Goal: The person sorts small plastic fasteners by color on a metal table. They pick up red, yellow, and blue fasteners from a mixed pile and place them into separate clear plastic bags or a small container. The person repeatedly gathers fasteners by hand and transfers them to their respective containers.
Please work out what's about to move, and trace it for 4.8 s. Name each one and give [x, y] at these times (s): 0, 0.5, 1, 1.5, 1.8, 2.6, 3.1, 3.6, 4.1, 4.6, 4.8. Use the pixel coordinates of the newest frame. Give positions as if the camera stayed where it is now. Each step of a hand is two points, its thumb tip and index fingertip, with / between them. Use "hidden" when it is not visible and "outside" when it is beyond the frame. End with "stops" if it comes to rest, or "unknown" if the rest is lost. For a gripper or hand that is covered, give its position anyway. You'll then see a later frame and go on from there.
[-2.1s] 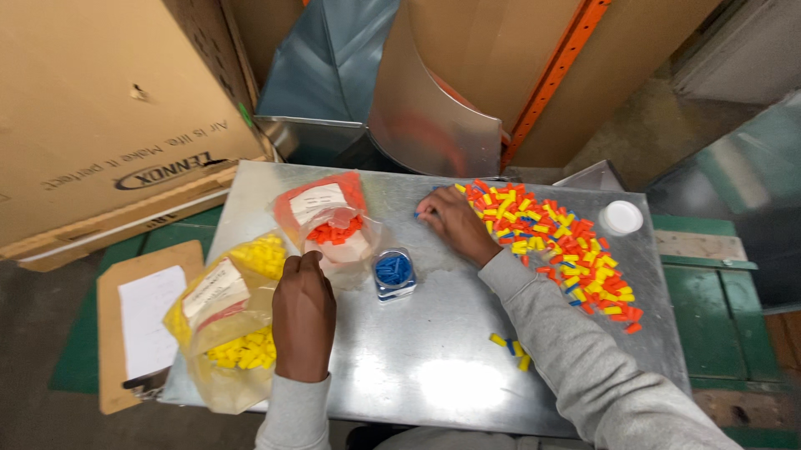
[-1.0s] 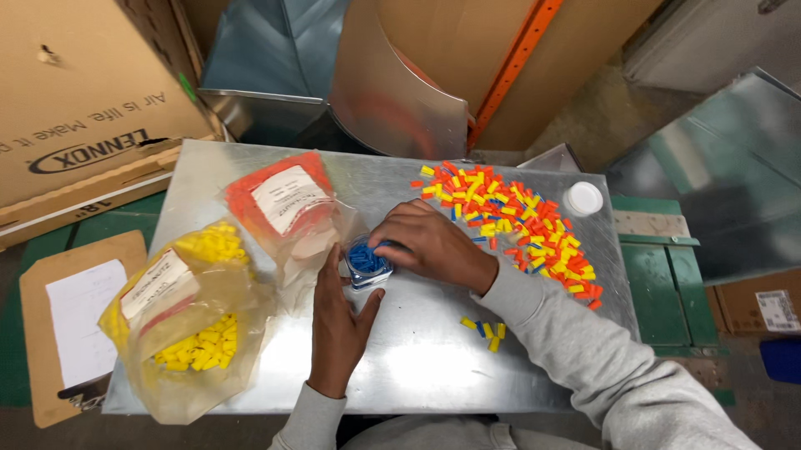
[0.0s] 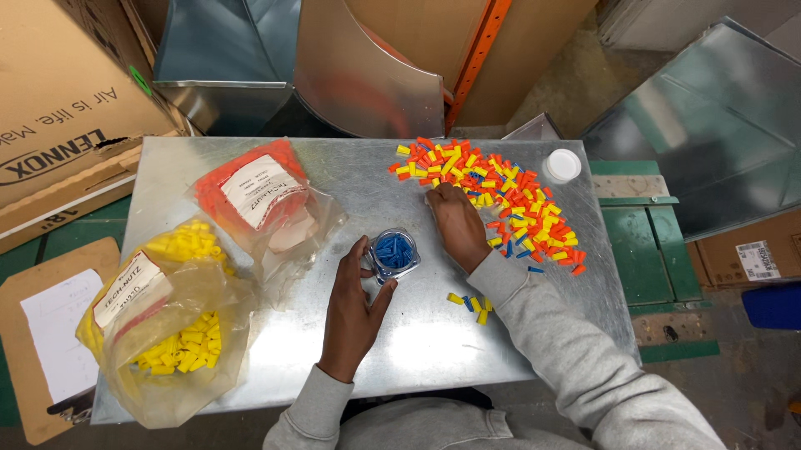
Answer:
single yellow fastener: [454, 299] [454, 299] [454, 299] [454, 305] [439, 313] hidden hidden hidden hidden hidden hidden
small bunch of yellow fasteners: [482, 310] [482, 310] [482, 310] [484, 316] [482, 295] [488, 290] [274, 333] hidden hidden hidden hidden
left hand: [391, 281]/[363, 239] [394, 282]/[368, 238] [393, 292]/[365, 275] [449, 312]/[450, 305] [435, 321]/[435, 313] [196, 380]/[157, 361] [273, 403]/[282, 400] [312, 389]/[317, 394] [442, 296]/[449, 280] [457, 269]/[469, 250] [460, 273]/[473, 250]
right hand: [436, 210]/[430, 203] [409, 269]/[400, 258] [507, 314]/[501, 294] [480, 321]/[475, 303] [484, 303]/[479, 291] [498, 300]/[483, 289] [277, 339]/[273, 323] [275, 340]/[260, 340] [494, 276]/[493, 261] [475, 275]/[476, 259] [473, 274]/[476, 258]

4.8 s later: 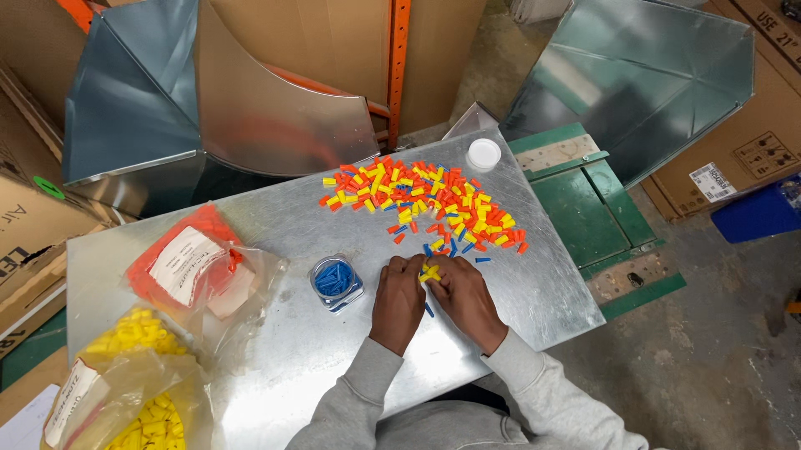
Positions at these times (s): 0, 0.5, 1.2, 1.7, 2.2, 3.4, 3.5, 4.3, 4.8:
handful of yellow fasteners: [429, 273] [422, 265] [423, 261] [322, 341] [135, 442] hidden hidden hidden hidden
left hand: [417, 282]/[423, 257] [421, 276]/[419, 257] [422, 273]/[418, 253] [312, 361]/[303, 335] [152, 448]/outside [412, 272]/[418, 257] [414, 267]/[416, 261] [425, 251]/[434, 247] [414, 262]/[421, 253]
right hand: [428, 280]/[426, 264] [425, 275]/[422, 256] [430, 267]/[425, 250] [331, 340]/[324, 325] [147, 444]/[139, 426] [423, 316]/[421, 298] [425, 308]/[418, 303] [477, 244]/[470, 232] [439, 249]/[440, 244]

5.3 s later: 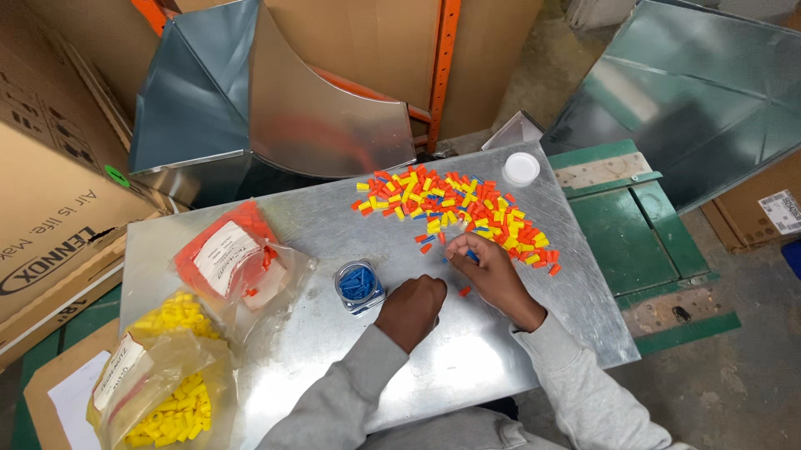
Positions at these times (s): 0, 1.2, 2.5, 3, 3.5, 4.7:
pile of mixed red, yellow and blue fasteners: [458, 211] [458, 211] [462, 214] [455, 215] [459, 222] [484, 262]
left hand: [435, 305]/[429, 309] [403, 313]/[409, 312] [421, 182]/[411, 173] [384, 182]/[374, 177] [408, 187]/[404, 185] [433, 215]/[436, 213]
right hand: [451, 253]/[448, 250] [397, 287]/[379, 262] [520, 207]/[510, 192] [501, 189]/[491, 171] [490, 179]/[471, 175] [496, 212]/[470, 212]

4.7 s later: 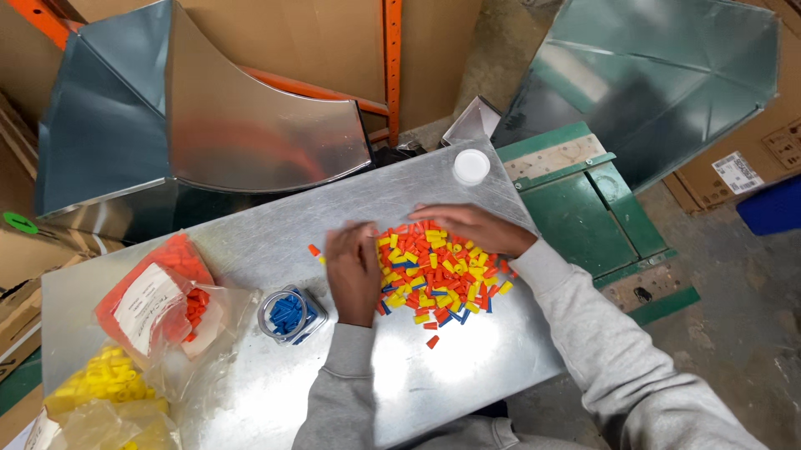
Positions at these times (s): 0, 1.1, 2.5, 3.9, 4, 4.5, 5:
clear bag of red fasteners: [169, 309] [169, 309] [169, 309] [169, 309] [169, 309] [148, 308] [163, 295]
small bunch of red fasteners: hidden hidden [439, 352] [232, 398] [210, 370] hidden hidden
left hand: [374, 231]/[379, 227] [391, 277]/[393, 256] [382, 355]/[393, 329] [244, 409]/[235, 397] [225, 379]/[217, 371] [155, 340]/[146, 320] [145, 311]/[137, 299]
right hand: [439, 223]/[415, 223] [495, 272]/[475, 256] [452, 360]/[438, 343] [237, 391]/[236, 362] [269, 396]/[266, 375] [358, 407]/[347, 410] [371, 403]/[362, 404]

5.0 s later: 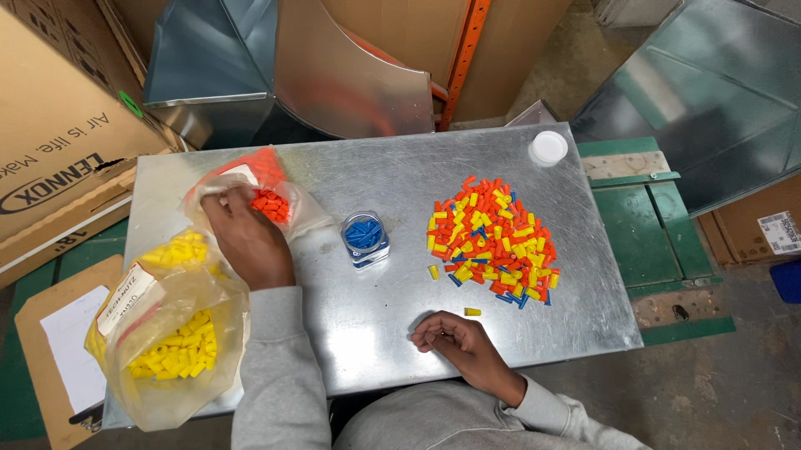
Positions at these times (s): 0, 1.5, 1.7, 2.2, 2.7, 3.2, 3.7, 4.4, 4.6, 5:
pair of yellow fasteners: hidden [510, 311] [506, 314] [470, 321] [262, 360] hidden hidden hidden hidden hidden
single yellow fastener: hidden hidden hidden [401, 248] [401, 248] [401, 248] [339, 284] [232, 345] hidden hidden
single blue fastener: hidden hidden hidden hidden [425, 294] [425, 294] [446, 277] [403, 241] hidden hidden
left hand: [245, 201]/[241, 189] [472, 280]/[474, 263] [465, 276]/[470, 263] [441, 290]/[448, 271] [186, 406]/[143, 370] [312, 380]/[320, 358] [396, 264]/[408, 237] [240, 357]/[237, 331] [180, 363]/[168, 361] [303, 327]/[261, 307]
right hand: [427, 333]/[416, 333] [522, 293]/[496, 283] [522, 297]/[495, 286] [487, 302]/[460, 300] [262, 342]/[238, 354] [321, 332]/[308, 334] [455, 284]/[450, 262] [413, 253]/[407, 232] [373, 228]/[370, 204] [488, 249]/[487, 232]

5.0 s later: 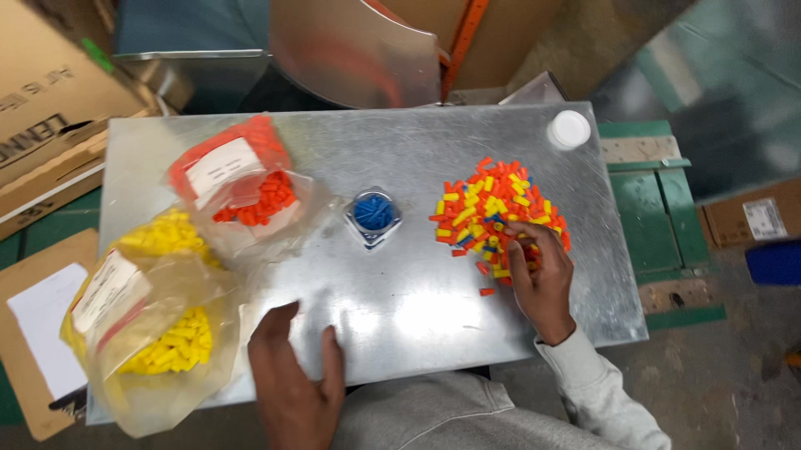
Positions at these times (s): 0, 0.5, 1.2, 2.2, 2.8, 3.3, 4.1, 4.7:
single yellow fastener: hidden hidden hidden hidden [439, 242] [439, 242] [459, 242] [562, 309]
left hand: [319, 328]/[272, 307] [467, 255]/[459, 234] [436, 260]/[443, 242] [367, 334]/[381, 327] [325, 272]/[326, 263] [375, 345]/[380, 336] [442, 246]/[451, 230] [502, 277]/[505, 262]
right hand: [513, 243]/[512, 224] [488, 306]/[486, 283] [465, 268]/[456, 249] [473, 268]/[451, 242] [372, 317]/[363, 314] [301, 259]/[272, 236] [516, 297]/[519, 279] [550, 293]/[522, 280]

